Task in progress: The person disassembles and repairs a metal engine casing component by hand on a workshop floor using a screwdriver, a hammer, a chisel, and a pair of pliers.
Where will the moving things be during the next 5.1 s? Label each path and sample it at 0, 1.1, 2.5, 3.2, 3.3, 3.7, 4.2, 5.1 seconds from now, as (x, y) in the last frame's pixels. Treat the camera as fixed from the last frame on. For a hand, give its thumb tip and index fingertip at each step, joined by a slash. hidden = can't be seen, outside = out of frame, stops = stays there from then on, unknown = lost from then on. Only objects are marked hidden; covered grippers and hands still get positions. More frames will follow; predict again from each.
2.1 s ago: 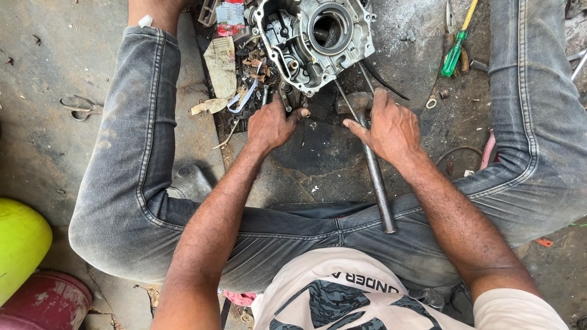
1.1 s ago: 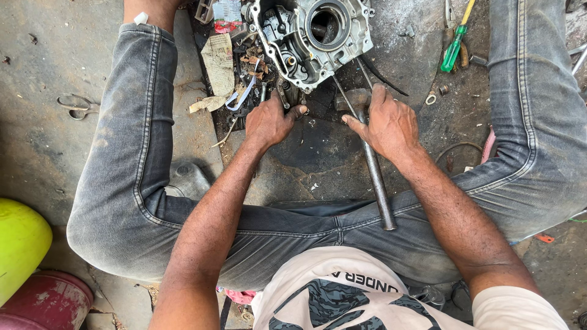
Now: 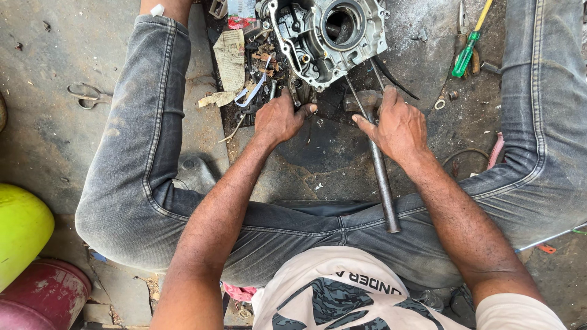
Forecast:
aluminium engine casing: (326, 29) (327, 19) (328, 19) (329, 20) (329, 19) (324, 6) outside outside
left hand: (315, 108)/(287, 102) (316, 101)/(291, 94) (323, 101)/(295, 100) (324, 102)/(293, 100) (325, 102)/(294, 100) (313, 101)/(249, 25) (315, 89)/outside (252, 21)/(259, 26)
right hand: (356, 120)/(388, 97) (357, 126)/(398, 90) (422, 113)/(420, 110) (409, 114)/(410, 108) (410, 115)/(411, 108) (407, 115)/(406, 107) (398, 117)/(397, 108) (398, 113)/(395, 106)

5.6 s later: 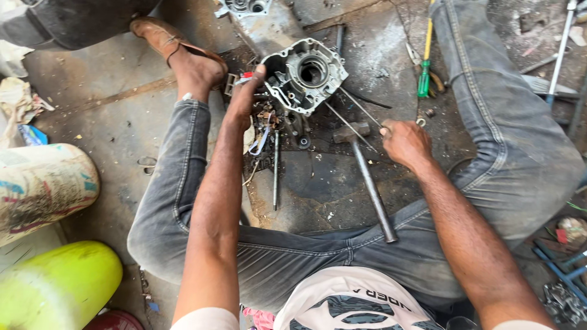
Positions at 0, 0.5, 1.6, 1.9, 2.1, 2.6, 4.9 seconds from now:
aluminium engine casing: (293, 57) (292, 57) (293, 60) (293, 60) (293, 59) (299, 55) (169, 130)
left hand: (259, 66)/(266, 78) (267, 67)/(271, 80) (246, 56)/(239, 66) (245, 28)/(244, 43) (253, 18)/(255, 34) (264, 13)/(262, 23) (160, 101)/(148, 87)
right hand: (388, 135)/(383, 129) (388, 135)/(385, 127) (378, 127)/(381, 116) (354, 135)/(355, 123) (353, 136)/(352, 124) (358, 134)/(353, 128) (376, 131)/(375, 117)

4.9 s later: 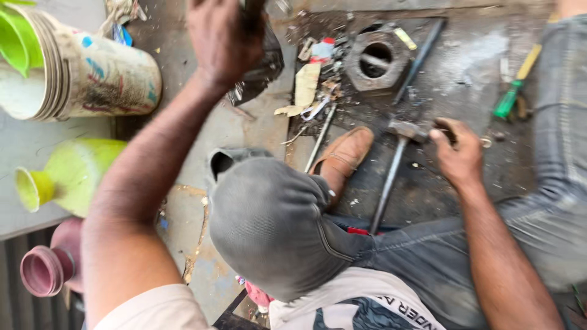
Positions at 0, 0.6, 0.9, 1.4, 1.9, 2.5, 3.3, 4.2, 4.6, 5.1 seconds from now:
aluminium engine casing: (252, 50) (307, 39) (307, 62) (308, 72) stops
long steel bolt: (320, 138) (320, 138) (320, 138) (320, 138) (320, 138) (322, 133) (322, 133) (292, 105) (283, 98) (268, 78)
left hand: (252, 25)/(248, 6) (326, 63)/(333, 56) (331, 90)/(340, 80) (323, 107)/(324, 97) (328, 138)/(318, 123) (328, 143)/(321, 122) (326, 139)/(330, 130) (314, 104)/(314, 122) (285, 86)/(295, 109) (262, 70)/(279, 94)
right hand: (434, 133)/(438, 120) (431, 139)/(435, 128) (425, 143)/(429, 133) (400, 175)/(412, 177) (389, 181)/(409, 182) (389, 182)/(410, 182) (389, 182)/(409, 181) (392, 180)/(412, 179) (389, 179)/(410, 179) (388, 180)/(407, 181)

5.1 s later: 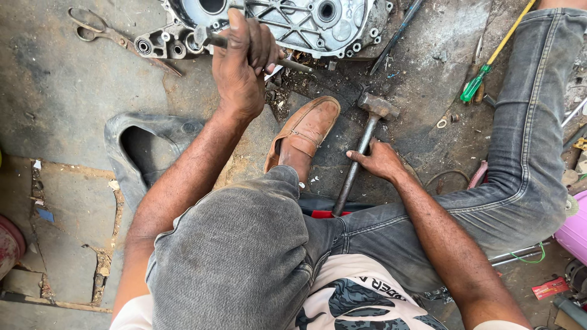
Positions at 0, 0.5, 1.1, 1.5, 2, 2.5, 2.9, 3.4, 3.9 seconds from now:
aluminium engine casing: (283, 20) (283, 20) (283, 20) (283, 20) (283, 20) (283, 20) (283, 20) (277, 13) (274, 6)
long steel bolt: (255, 52) (269, 52) (266, 119) (268, 117) (265, 112) (256, 118) (269, 118) stops
pink-handled pliers: (478, 174) (478, 174) (478, 174) (478, 174) (478, 174) (484, 182) (488, 188) (494, 196) hidden
left hand: (229, 24)/(248, 61) (285, 42)/(285, 69) (299, 127)/(287, 120) (295, 122)/(291, 103) (287, 111)/(281, 93) (275, 112)/(271, 93) (266, 80)/(268, 64) (255, 68)/(255, 55) (289, 64)/(283, 50)
right hand: (347, 155)/(362, 153) (347, 156)/(363, 153) (347, 157)/(363, 154) (348, 157)/(370, 157) (461, 103)/(491, 94) (426, 107)/(440, 96) (583, 227)/outside (476, 198)/(496, 193) (510, 201)/(515, 189)

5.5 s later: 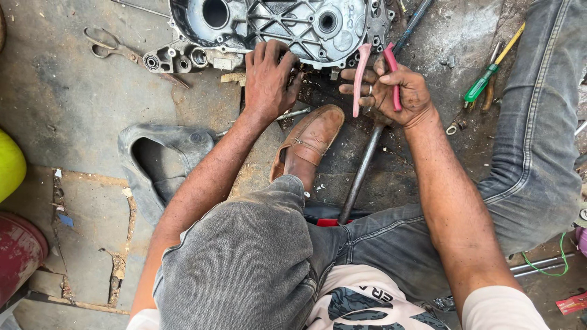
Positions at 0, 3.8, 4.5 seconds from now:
aluminium engine casing: (271, 26) (250, 29) (263, 25)
pink-handled pliers: (376, 72) (420, 78) (406, 34)
left hand: (298, 76)/(293, 62) (331, 84)/(323, 33) (329, 78)/outside
right hand: (387, 80)/(379, 72) (418, 83)/(406, 84) (407, 58)/(393, 68)

